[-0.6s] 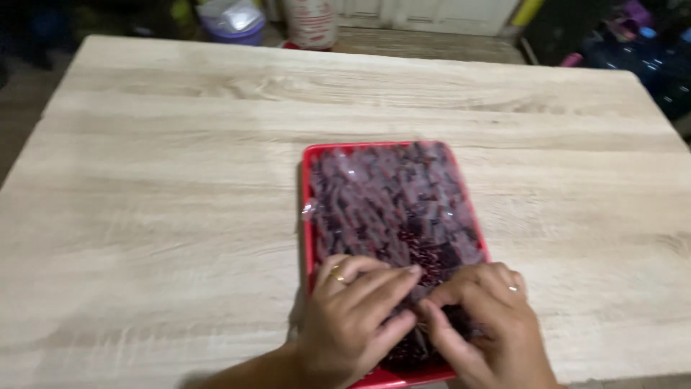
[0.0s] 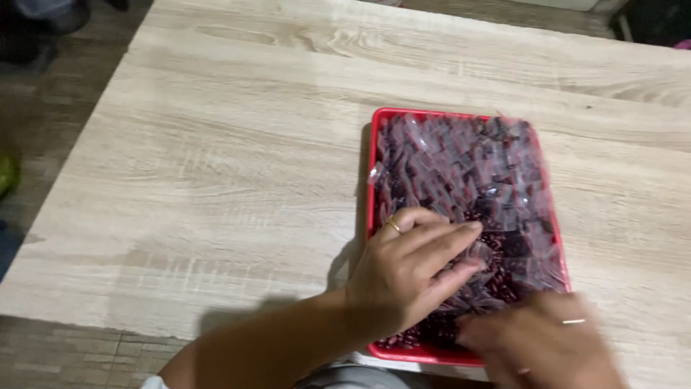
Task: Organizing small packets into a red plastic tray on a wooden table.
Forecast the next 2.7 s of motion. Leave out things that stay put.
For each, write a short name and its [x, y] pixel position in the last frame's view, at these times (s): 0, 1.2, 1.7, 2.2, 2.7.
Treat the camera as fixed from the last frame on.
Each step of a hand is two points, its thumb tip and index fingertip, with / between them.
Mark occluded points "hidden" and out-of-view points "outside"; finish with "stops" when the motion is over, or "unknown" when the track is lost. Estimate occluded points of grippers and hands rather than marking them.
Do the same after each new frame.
small clear zip packet of red beans: [475, 259] [489, 273] [487, 277] [533, 264] [519, 258]
left hand: [484, 265]/[479, 238] [483, 283]/[488, 243] [479, 281]/[489, 246] [493, 273]/[496, 245] [488, 256]/[492, 237]
right hand: [470, 336]/[464, 326] [512, 286]/[507, 261] [484, 283]/[493, 269] [564, 262]/[566, 258] [530, 255]/[534, 249]

